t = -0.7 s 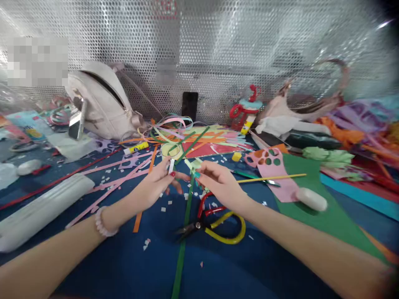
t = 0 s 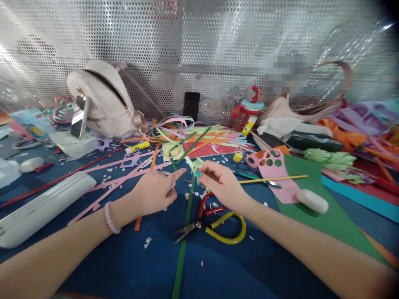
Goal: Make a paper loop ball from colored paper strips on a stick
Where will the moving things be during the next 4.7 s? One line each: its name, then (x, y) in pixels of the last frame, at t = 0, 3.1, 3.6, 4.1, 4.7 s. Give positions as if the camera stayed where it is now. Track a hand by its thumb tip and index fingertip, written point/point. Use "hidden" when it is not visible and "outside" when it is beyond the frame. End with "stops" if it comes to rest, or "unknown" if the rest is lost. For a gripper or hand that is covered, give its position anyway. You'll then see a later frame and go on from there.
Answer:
light green rolled paper piece: (195, 166) (199, 160) (200, 162) (197, 163) (193, 186)
right hand: (198, 175)/(200, 177) (203, 166)/(206, 168) (203, 167)/(205, 169) (201, 173)/(204, 175) (193, 191)/(197, 195)

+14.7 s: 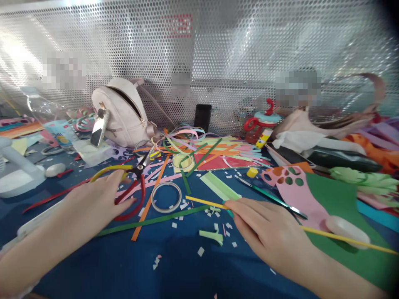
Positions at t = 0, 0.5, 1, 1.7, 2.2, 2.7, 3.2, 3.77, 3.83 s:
thin yellow stick: (284, 224) (286, 227) (289, 222) (307, 193) (297, 194) (293, 189) (303, 189) (362, 136) (363, 138)
multicolored paper loop ball: (185, 138) (185, 138) (185, 138) (185, 138) (185, 138) (187, 135) (185, 119) (198, 128) (199, 127)
right hand: (240, 212)/(226, 207) (234, 216)/(221, 212) (232, 205)/(226, 205) (251, 186)/(238, 184) (253, 184)/(237, 177) (262, 185)/(238, 172) (267, 172)/(253, 163) (273, 123)/(256, 121) (273, 124)/(256, 122)

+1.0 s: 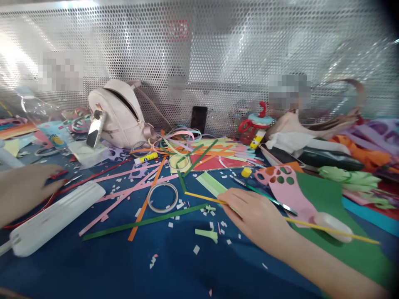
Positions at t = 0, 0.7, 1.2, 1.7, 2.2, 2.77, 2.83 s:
thin yellow stick: (277, 217) (295, 191) (287, 192) (283, 187) (292, 187) (340, 137) (340, 139)
multicolored paper loop ball: (181, 139) (181, 139) (181, 139) (184, 137) (182, 120) (194, 129) (195, 129)
left hand: (85, 177)/(81, 177) (210, 212)/(216, 213) (203, 201)/(204, 204) (198, 144)/(194, 140) (193, 116)/(192, 119) (206, 107)/(203, 119) (206, 108)/(203, 120)
right hand: (226, 203)/(220, 203) (245, 185)/(233, 183) (246, 183)/(232, 176) (255, 183)/(232, 172) (259, 171)/(246, 163) (263, 125)/(248, 123) (263, 126)/(248, 124)

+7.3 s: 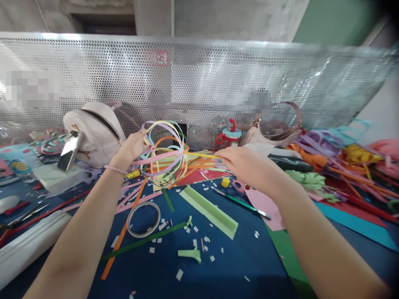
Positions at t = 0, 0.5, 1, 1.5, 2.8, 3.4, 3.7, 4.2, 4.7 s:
thin yellow stick: (209, 156) (211, 150) (214, 142) (213, 140) (212, 140) (210, 141) (210, 133) (216, 126) hidden
multicolored paper loop ball: (165, 153) (166, 138) (164, 127) (164, 126) (160, 125) (170, 129) (205, 118) (227, 129) hidden
left hand: (150, 145)/(153, 137) (147, 134)/(147, 116) (146, 128)/(143, 112) (146, 125)/(141, 110) (147, 121)/(144, 109) (166, 134)/(170, 117) (169, 153)/(186, 131) (190, 237)/(188, 234) (188, 226)/(192, 232)

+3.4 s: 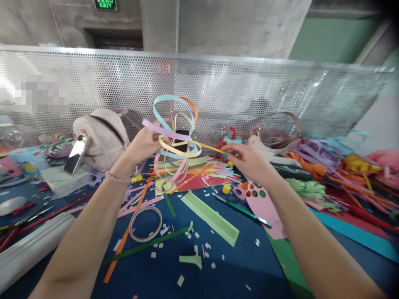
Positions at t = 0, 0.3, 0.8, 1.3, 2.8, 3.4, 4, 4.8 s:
thin yellow stick: (212, 149) (212, 141) (217, 135) hidden (208, 159) (211, 161) (214, 163) (215, 140)
multicolored paper loop ball: (175, 137) (207, 128) (228, 138) hidden (224, 161) (223, 163) (221, 166) (228, 135)
tiny light green paper roll: (191, 227) (191, 227) (191, 229) (190, 232) hidden hidden (171, 172) (170, 164)
left hand: (171, 141)/(175, 125) (175, 159)/(190, 140) (192, 240)/(190, 237) (190, 230)/(193, 237) (181, 210)/(183, 213) (181, 211)/(180, 214) (168, 175)/(171, 175) (169, 168)/(172, 166)
right hand: (227, 154)/(220, 152) (229, 156)/(229, 154) (237, 158)/(235, 153) unknown

